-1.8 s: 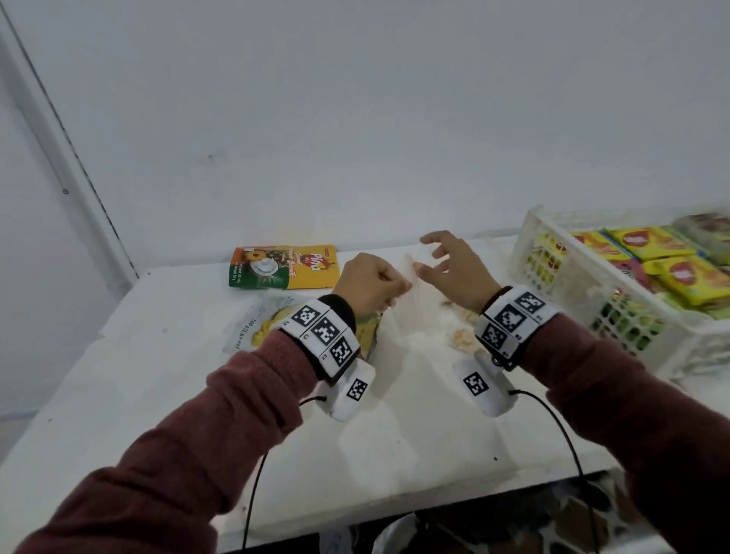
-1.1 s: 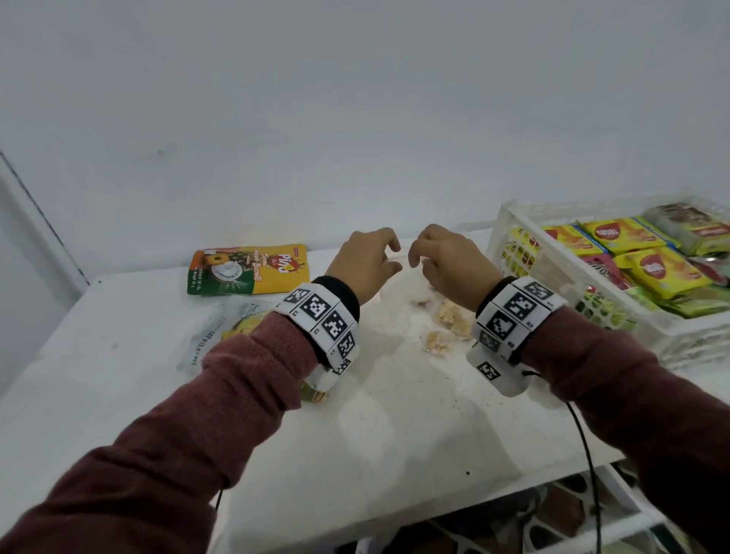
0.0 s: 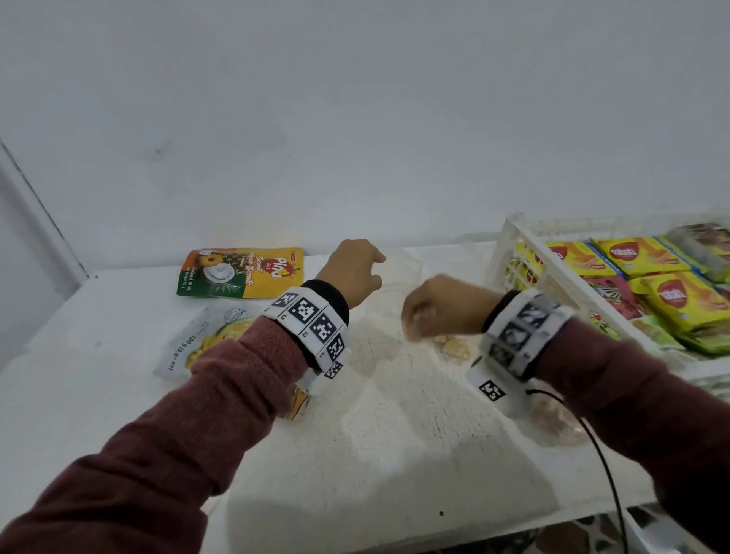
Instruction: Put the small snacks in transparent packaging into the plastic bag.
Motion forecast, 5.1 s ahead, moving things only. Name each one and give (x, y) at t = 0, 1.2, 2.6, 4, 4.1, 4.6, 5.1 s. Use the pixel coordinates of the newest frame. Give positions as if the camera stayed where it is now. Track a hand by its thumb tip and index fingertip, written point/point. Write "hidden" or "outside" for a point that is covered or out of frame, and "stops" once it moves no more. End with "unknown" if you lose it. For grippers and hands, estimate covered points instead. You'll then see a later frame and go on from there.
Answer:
clear plastic zip bag: (386, 291) (383, 297) (383, 309) (381, 297) stops
bunch of small clear-wrapped snacks: hidden (435, 327) (404, 253) (377, 311) stops
small clear-wrapped round snacks: (416, 310) (416, 310) (416, 310) (416, 310) (416, 310) (412, 309) (421, 276)
left hand: (378, 273)/(382, 252) (374, 268)/(384, 254) (379, 277)/(383, 265) (358, 258)/(370, 248) (354, 256)/(369, 246) (355, 253)/(369, 248) (356, 259)/(364, 247)
right hand: (416, 327)/(407, 326) (432, 339)/(424, 320) (393, 264)/(398, 250) (437, 330)/(440, 311) (445, 316)/(440, 310) (409, 304)/(422, 307) (417, 277)/(420, 267)

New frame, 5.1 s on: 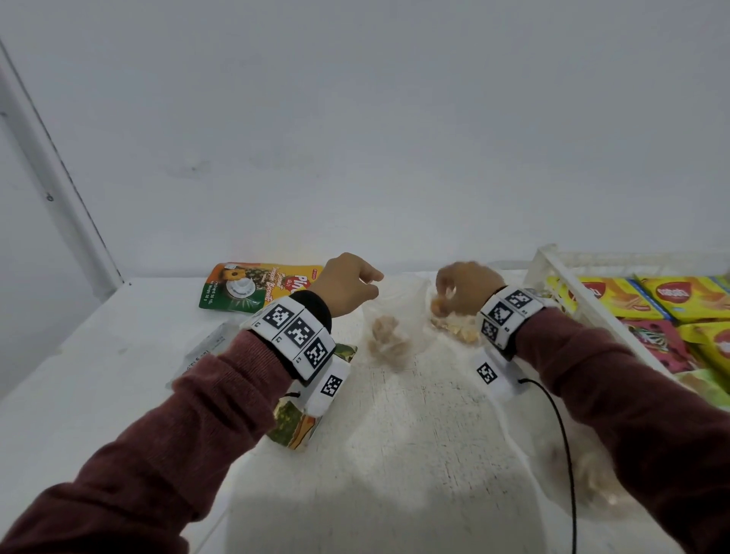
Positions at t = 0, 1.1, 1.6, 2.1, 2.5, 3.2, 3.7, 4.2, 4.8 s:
clear plastic zip bag: (394, 326) (396, 330) (392, 329) (393, 315) (396, 303) (395, 299) (394, 316) (385, 317) (376, 336)
bunch of small clear-wrapped snacks: (388, 340) (388, 347) (389, 349) (390, 339) (394, 328) (387, 337) (388, 352) (374, 350) (362, 357)
small clear-wrapped round snacks: (440, 305) hidden (393, 314) (392, 312) (384, 305) (387, 296) (383, 292) (380, 309) (372, 336)
left hand: (372, 285)/(381, 273) (378, 293)/(390, 281) (378, 293)/(387, 277) (405, 334)/(389, 297) (412, 319)/(402, 321) (408, 343)/(392, 328) (408, 302)/(395, 324) (400, 309)/(384, 327) (377, 284)/(378, 291)
right hand: (437, 306)/(440, 295) (414, 307)/(418, 291) (395, 301)/(397, 301) (404, 291)/(398, 281) (396, 302)/(399, 246) (398, 291)/(404, 292) (392, 284)/(410, 307) (389, 285)/(390, 272) (377, 287)/(381, 287)

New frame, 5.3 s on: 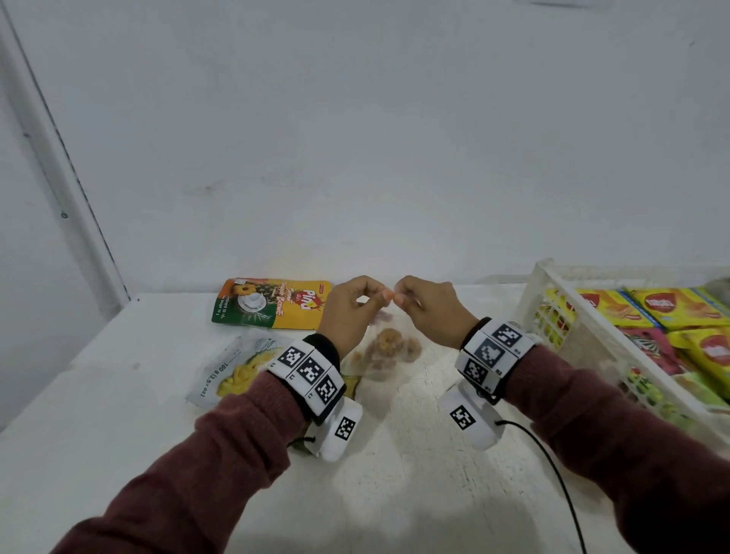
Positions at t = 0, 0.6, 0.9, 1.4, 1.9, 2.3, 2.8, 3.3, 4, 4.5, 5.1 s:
clear plastic zip bag: (389, 340) (384, 351) (389, 371) (432, 412) (524, 443) (548, 489) (564, 506) (547, 466) hidden hidden hidden
jackfruit chips pouch: (260, 375) (260, 375) (260, 375) (260, 375) (260, 375) (260, 375) (260, 375) (260, 375) (268, 370) (268, 375) (279, 378)
bunch of small clear-wrapped snacks: (374, 360) (374, 369) (380, 386) (413, 418) (475, 446) (506, 490) hidden hidden hidden hidden hidden
small clear-wrapped round snacks: (389, 340) (383, 352) (394, 366) (432, 394) (489, 411) (510, 457) hidden hidden hidden hidden hidden
left hand: (388, 289)/(388, 297) (385, 289)/(384, 301) (393, 302)/(391, 315) (430, 322)/(430, 337) (470, 333)/(471, 350) (476, 388)/(479, 407) (535, 493)/(494, 424) (526, 449)/(488, 395) (324, 409)/(309, 393) (315, 401)/(303, 407) (339, 400)/(333, 398)
right hand: (393, 290)/(394, 297) (415, 308)/(417, 315) (441, 319)/(440, 331) (481, 351)/(484, 363) (545, 365)/(563, 376) (559, 409)/(554, 398) (551, 447)/(548, 435) (537, 420)/(535, 392) (374, 419)/(343, 392) (366, 398)/(360, 399) (378, 389)/(371, 402)

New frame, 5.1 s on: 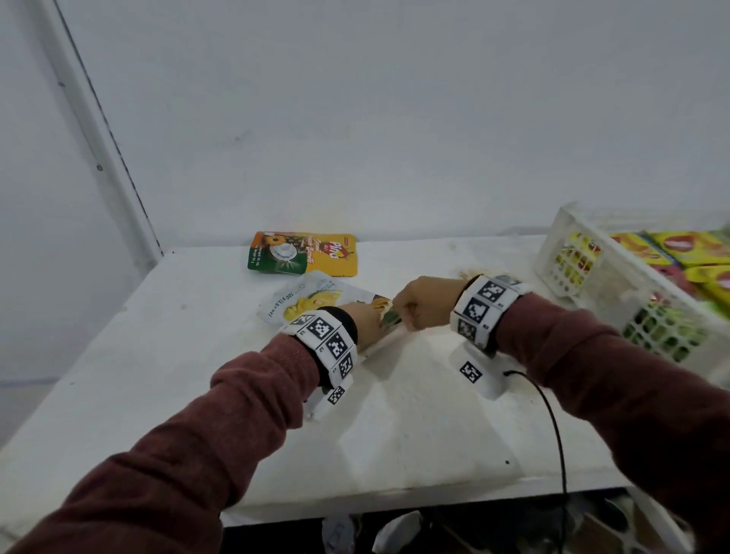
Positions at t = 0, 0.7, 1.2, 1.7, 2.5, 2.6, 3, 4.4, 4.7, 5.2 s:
clear plastic zip bag: (386, 340) (423, 265) (420, 279) (429, 298) (425, 282) (428, 279) (445, 271) (447, 241) (444, 249) (442, 237)
jackfruit chips pouch: (328, 304) (348, 331) stops
small clear-wrapped snack: hidden hidden hidden hidden hidden hidden hidden (461, 170) (452, 214) (435, 249)
left hand: (380, 328)/(371, 330) (430, 247)/(424, 272) (428, 272)/(415, 280) (423, 258)/(420, 275) (421, 234)/(419, 241) (435, 233)/(433, 238) (438, 239)/(449, 235) (431, 221)/(433, 212) (436, 222)/(439, 217) (430, 204)/(431, 197)
right hand: (415, 319)/(411, 327) (422, 273)/(423, 248) (418, 257)/(418, 241) (442, 265)/(433, 259) (438, 276)/(444, 284) (434, 250)/(434, 260) (452, 252)/(441, 220) (464, 178)/(468, 160) (457, 212)/(448, 207) (474, 215)/(464, 201)

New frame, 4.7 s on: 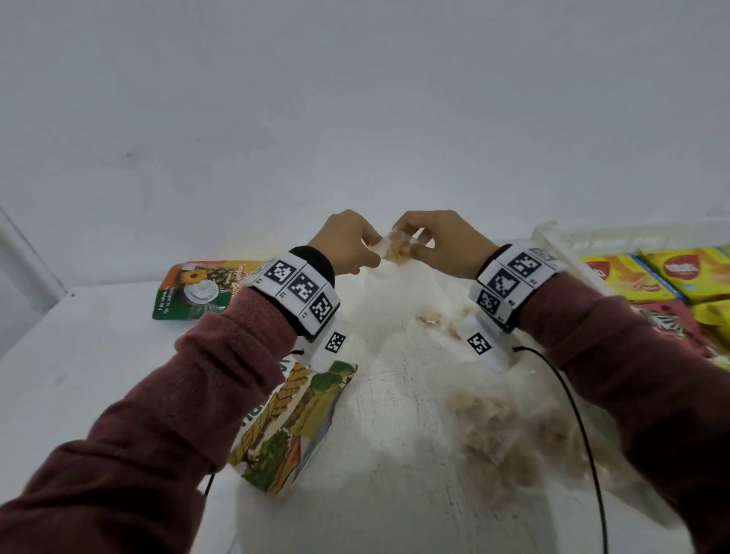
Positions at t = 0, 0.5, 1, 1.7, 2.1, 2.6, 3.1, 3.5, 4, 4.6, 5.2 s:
clear plastic zip bag: (388, 291) (386, 275) (377, 289) (383, 285) (385, 288) (385, 300) (385, 301) (388, 287) (388, 290) (391, 297) (390, 308)
small clear-wrapped snack: (396, 247) (377, 292) (359, 299) (364, 301) (373, 306) (386, 316) (384, 316) (377, 313) (375, 308) (376, 312) (383, 326)
small clear-wrapped snack pieces: (431, 320) (431, 320) (422, 283) (452, 313) (442, 270) (404, 248) (391, 258) (370, 302) (372, 300) (372, 306) hidden
small clear-wrapped snack: hidden hidden hidden hidden hidden hidden hidden (473, 313) (467, 300) (458, 284) (404, 280)
left hand: (375, 259)/(381, 249) (366, 236)/(371, 223) (363, 244)/(372, 245) (382, 264)/(383, 246) (377, 266)/(379, 244) (388, 269)/(392, 249) (384, 272)/(390, 251) (380, 268)/(387, 245) (378, 269)/(390, 250) (384, 283)/(398, 257) (384, 289)/(393, 262)
right hand: (402, 245)/(390, 239) (428, 243)/(413, 226) (429, 309)/(426, 293) (458, 325)/(444, 311) (442, 282)/(440, 273) (394, 261)/(392, 235) (396, 254)/(387, 239) (458, 261)/(447, 252) (468, 272)/(464, 274) (457, 282)/(464, 276) (392, 280)/(392, 259)

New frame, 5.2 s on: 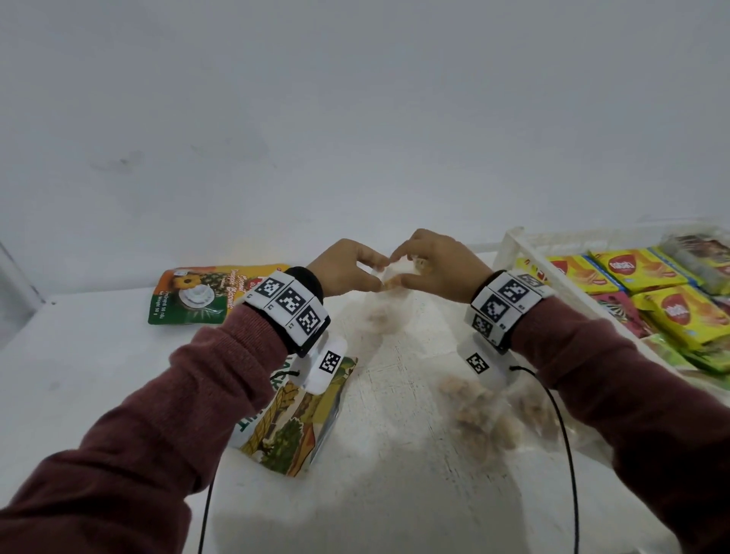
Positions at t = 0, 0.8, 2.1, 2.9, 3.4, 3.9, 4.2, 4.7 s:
clear plastic zip bag: (388, 303) (387, 297) (390, 258) (382, 254) (383, 259) (386, 278) (375, 303) (362, 344)
small clear-wrapped snack: (399, 278) (387, 298) hidden hidden hidden hidden hidden hidden
left hand: (383, 286)/(388, 263) (389, 272)/(386, 256) (389, 297)/(386, 278) (380, 277)/(383, 269) (379, 282)/(376, 286) (387, 280)/(387, 261) (372, 279)/(373, 283) (360, 275)/(370, 289)
right hand: (391, 278)/(388, 260) (398, 282)/(399, 276) (393, 271)/(406, 225) (382, 266)/(399, 221) (379, 253)/(396, 229) (384, 250)/(407, 243) (368, 264)/(377, 248) (346, 287)/(357, 282)

